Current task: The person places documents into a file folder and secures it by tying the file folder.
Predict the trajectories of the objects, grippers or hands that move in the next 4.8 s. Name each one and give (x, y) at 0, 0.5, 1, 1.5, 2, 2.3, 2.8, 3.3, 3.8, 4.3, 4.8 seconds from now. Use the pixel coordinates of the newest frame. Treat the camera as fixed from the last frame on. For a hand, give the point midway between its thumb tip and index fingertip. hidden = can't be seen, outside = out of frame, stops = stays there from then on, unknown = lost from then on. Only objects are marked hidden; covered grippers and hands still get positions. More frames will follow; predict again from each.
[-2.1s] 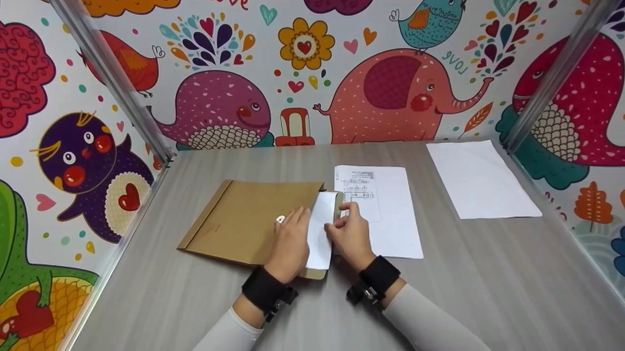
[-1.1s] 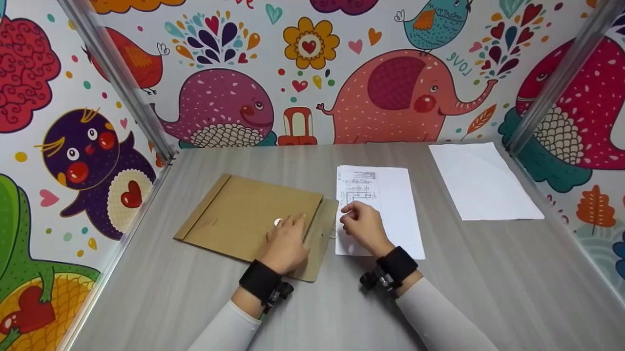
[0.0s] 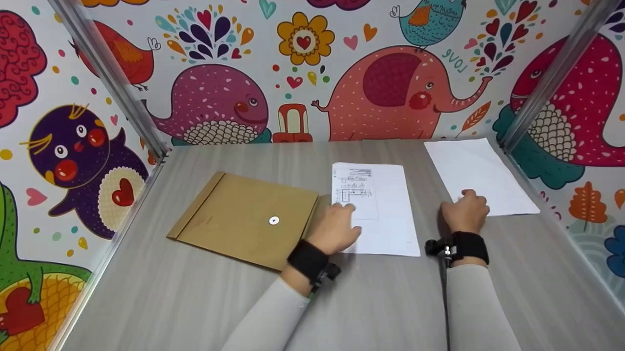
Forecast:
brown string-tie file folder: (247, 220) (247, 220) (247, 220) (247, 220) (247, 220) (247, 220) (247, 220) (247, 220) (247, 220) (248, 222) (234, 214)
white sheet with a diagram: (373, 208) (371, 207) (363, 210) (365, 208) (369, 205) (351, 224) (339, 200) (332, 172) (362, 166) (381, 167) (370, 187)
left hand: (356, 223) (362, 228) (363, 230) (366, 231) (339, 181) (318, 183) (286, 173) (270, 167) (279, 194) (298, 232) (288, 218)
right hand: (454, 202) (434, 194) (395, 205) (392, 199) (398, 186) (379, 201) (399, 194) (382, 181) (411, 171) (431, 172) (420, 177)

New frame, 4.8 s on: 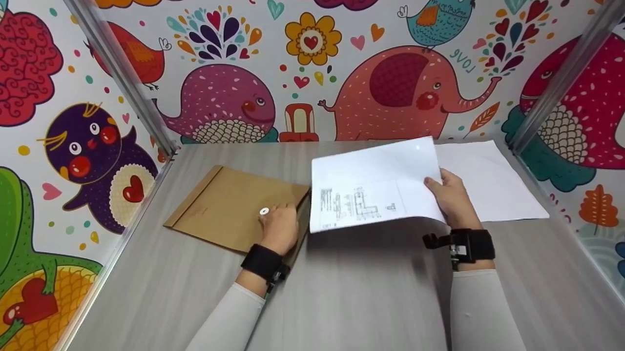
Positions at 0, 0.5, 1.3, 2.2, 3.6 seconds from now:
brown string-tie file folder: (240, 212) (232, 202) (237, 199) (258, 207) (268, 210)
white sheet with a diagram: (375, 187) (359, 196) (337, 192) (323, 209) (330, 213)
left hand: (293, 216) (281, 192) (287, 189) (309, 200) (318, 206)
right hand: (426, 178) (408, 185) (381, 188) (341, 207) (342, 216)

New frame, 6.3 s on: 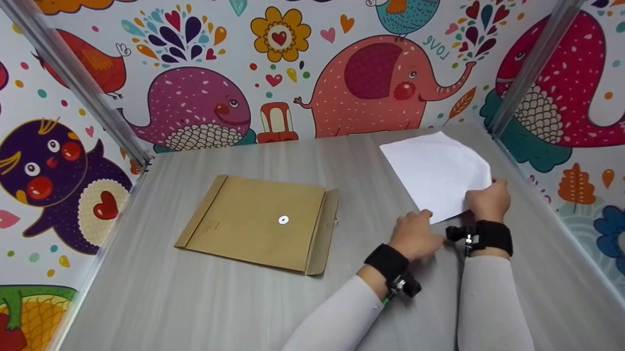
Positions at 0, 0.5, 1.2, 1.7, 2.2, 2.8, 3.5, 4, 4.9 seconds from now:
white sheet with printed text: (436, 174) (427, 156) (400, 167) (397, 172) (368, 190) (352, 175) (360, 201) (353, 172) (351, 172)
left hand: (435, 230) (387, 216) (297, 183) (290, 175) (306, 181) (294, 172) (312, 200) (284, 164) (297, 171)
right hand: (481, 194) (463, 174) (444, 165) (446, 162) (418, 170) (415, 165) (403, 178) (410, 162) (412, 160)

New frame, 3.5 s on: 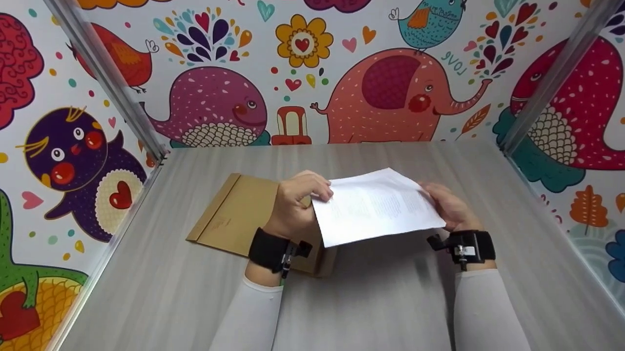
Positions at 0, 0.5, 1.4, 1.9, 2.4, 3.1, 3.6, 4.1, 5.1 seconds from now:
brown string-tie file folder: (265, 221) (265, 221) (265, 221) (265, 221) (267, 221) (252, 211) (239, 208) (239, 208) (253, 212)
white sheet with printed text: (375, 206) (369, 178) (367, 177) (379, 175) (393, 173) (391, 176) (365, 200) (355, 196) (326, 209)
left hand: (326, 202) (300, 166) (311, 174) (306, 184) (317, 219) (306, 212) (292, 202) (291, 200) (307, 208)
right hand: (415, 188) (423, 172) (425, 171) (433, 170) (447, 176) (443, 177) (412, 189) (403, 190) (349, 205)

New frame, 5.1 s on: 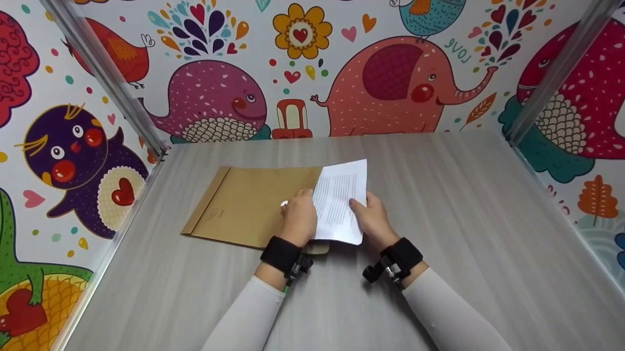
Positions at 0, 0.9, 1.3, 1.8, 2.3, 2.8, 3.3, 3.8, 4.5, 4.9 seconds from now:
brown string-tie file folder: (254, 207) (254, 206) (250, 202) (271, 209) (285, 213) (280, 210) (285, 214) (287, 216) (292, 216) (319, 204)
white sheet with printed text: (327, 203) (328, 208) (321, 204) (337, 207) (347, 193) (340, 199) hidden hidden hidden hidden
left hand: (308, 202) (305, 213) (299, 199) (324, 204) (339, 212) (337, 213) (347, 221) (339, 244) (344, 251) (346, 236)
right hand: (351, 199) (355, 204) (351, 207) (351, 208) (343, 215) (364, 209) (361, 214) (363, 213) (360, 218) (389, 190)

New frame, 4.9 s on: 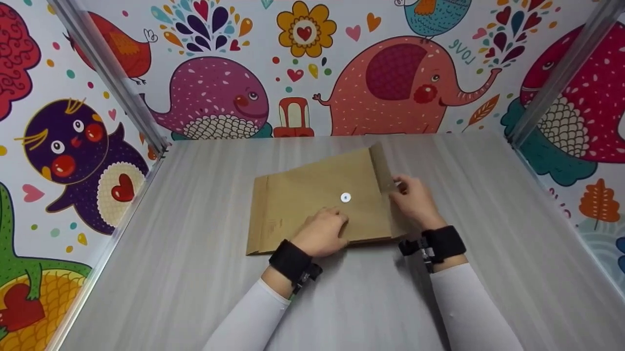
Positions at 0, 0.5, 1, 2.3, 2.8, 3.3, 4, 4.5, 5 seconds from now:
brown string-tie file folder: (320, 203) (334, 212) (327, 245) (344, 257) (343, 257) (349, 262) (355, 271) (351, 264) (320, 233)
left hand: (347, 235) (317, 184) (306, 200) (299, 190) (303, 192) (312, 193) (329, 199) (317, 194) (268, 180)
right hand: (391, 191) (402, 179) (392, 187) (383, 188) (379, 195) (378, 190) (360, 199) (374, 202) (385, 204)

